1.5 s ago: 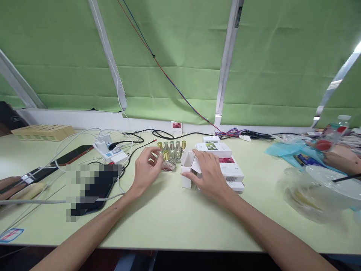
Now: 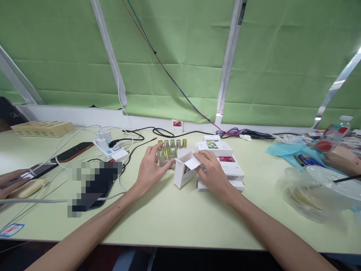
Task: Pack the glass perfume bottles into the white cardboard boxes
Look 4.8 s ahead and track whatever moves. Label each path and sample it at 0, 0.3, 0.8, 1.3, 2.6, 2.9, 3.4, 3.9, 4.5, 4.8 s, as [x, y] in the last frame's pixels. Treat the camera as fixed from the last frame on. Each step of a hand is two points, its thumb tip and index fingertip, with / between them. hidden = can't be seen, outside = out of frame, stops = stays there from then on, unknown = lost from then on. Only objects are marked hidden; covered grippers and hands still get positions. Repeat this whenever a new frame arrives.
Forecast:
glass perfume bottle with silver cap: [166, 148] [166, 148] [166, 148] [166, 148] [166, 148] [166, 148] [166, 148] [167, 154] [164, 160] [164, 160]
glass perfume bottle with gold cap: [166, 160] [166, 159] [161, 161] [151, 156] hidden hidden [155, 149] stops
left hand: [171, 159]/[165, 143] [171, 163]/[167, 145] [166, 160]/[161, 150] [155, 157]/[149, 150] [160, 147]/[162, 140] [162, 148]/[162, 140] [166, 149]/[168, 142] [167, 150]/[168, 144] [166, 149]/[166, 150] [166, 149]/[166, 150]
right hand: [196, 163]/[191, 155] [196, 164]/[191, 158] [199, 164]/[192, 158] [199, 164]/[191, 158] [195, 171]/[185, 168] [195, 171]/[185, 168] [194, 171]/[185, 168] [194, 171]/[185, 168] [197, 171]/[190, 168] [196, 170]/[190, 168]

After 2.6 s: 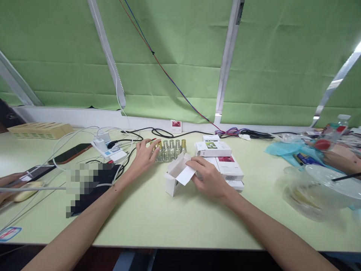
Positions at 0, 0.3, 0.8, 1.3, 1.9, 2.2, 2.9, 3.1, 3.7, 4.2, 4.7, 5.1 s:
white cardboard perfume box: [178, 176] [178, 176] [178, 176] [178, 176] [184, 178] [184, 179] [184, 178] [185, 178] [184, 178] [184, 178] stops
glass perfume bottle with silver cap: [166, 152] [166, 152] [166, 152] [165, 155] [162, 161] [162, 161] [162, 167] [162, 171] [162, 171] [162, 171] [162, 169] [164, 168]
left hand: [158, 148]/[161, 141] [161, 149]/[161, 141] [165, 150]/[167, 143] [166, 150]/[167, 145] [165, 150]/[164, 150] [165, 150]/[164, 150] [166, 154]/[163, 157] [155, 146]/[156, 150] [152, 144]/[154, 149] [155, 144]/[156, 147] [173, 163]/[169, 153] [170, 165]/[169, 151]

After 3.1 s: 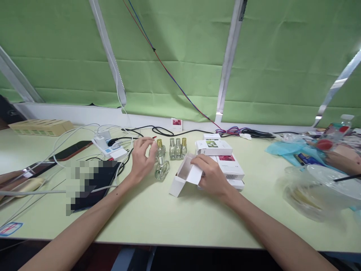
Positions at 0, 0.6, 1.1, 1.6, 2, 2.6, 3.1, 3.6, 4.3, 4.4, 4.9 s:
white cardboard perfume box: [185, 176] [184, 176] [184, 176] [183, 175] [183, 174] [181, 170] [172, 170] [172, 177] stops
glass perfume bottle with silver cap: [162, 169] [162, 169] [162, 169] [162, 167] [164, 166] [163, 161] [148, 148] [149, 152] [156, 156] [155, 156] [157, 159]
left hand: [155, 143]/[156, 148] [153, 142]/[154, 147] [156, 142]/[156, 145] [173, 162]/[169, 151] [171, 164]/[169, 149] [167, 161]/[166, 149] [152, 143]/[145, 141] [154, 145]/[146, 144] [161, 151]/[153, 150] [161, 151]/[154, 150] [164, 153]/[156, 153]
right hand: [196, 169]/[189, 167] [196, 170]/[189, 167] [196, 170]/[188, 167] [197, 169]/[188, 164] [197, 168]/[188, 163] [196, 164]/[187, 161] [180, 154]/[176, 159] [177, 161]/[170, 164] [178, 159]/[168, 160] [178, 159]/[168, 160] [178, 159]/[168, 157]

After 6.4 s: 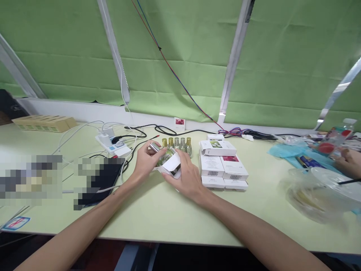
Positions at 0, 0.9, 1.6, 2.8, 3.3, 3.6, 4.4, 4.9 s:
white cardboard perfume box: [174, 170] [174, 168] [174, 167] [175, 165] [177, 162] stops
left hand: [168, 149]/[160, 149] [175, 154]/[168, 153] [175, 151]/[171, 155] [173, 146]/[171, 155] [164, 147]/[166, 149] [163, 147]/[167, 146] [167, 152]/[171, 147] [169, 154]/[177, 155]
right hand: [165, 173]/[174, 148] [166, 171]/[174, 152] [166, 171]/[174, 152] [167, 169]/[177, 149] [169, 165]/[186, 146] stops

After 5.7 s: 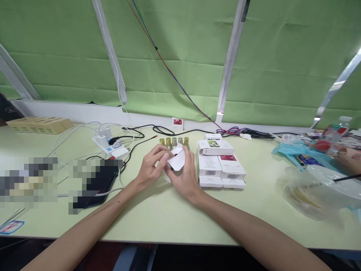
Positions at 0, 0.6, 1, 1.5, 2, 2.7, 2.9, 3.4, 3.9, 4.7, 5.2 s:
left hand: [167, 155]/[174, 158] [168, 154]/[174, 159] [168, 154]/[173, 159] [168, 153]/[173, 158] [167, 154]/[173, 157] [166, 153]/[173, 156] [166, 153]/[174, 155] [170, 160]/[176, 155] [171, 164]/[174, 157] [172, 159]/[178, 158] [172, 160]/[179, 154]

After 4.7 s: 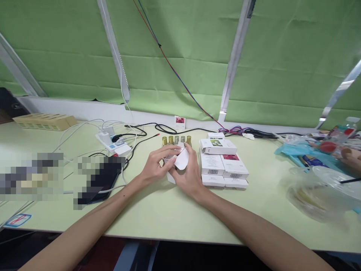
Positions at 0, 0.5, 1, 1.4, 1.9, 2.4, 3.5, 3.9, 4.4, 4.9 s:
left hand: [175, 157]/[181, 156] [175, 157]/[182, 152] [175, 156]/[181, 152] [175, 158]/[180, 152] [176, 160]/[182, 153] [176, 162]/[181, 153] [171, 155]/[174, 153] [174, 155]/[178, 152] [173, 156]/[174, 144] [174, 156]/[176, 149]

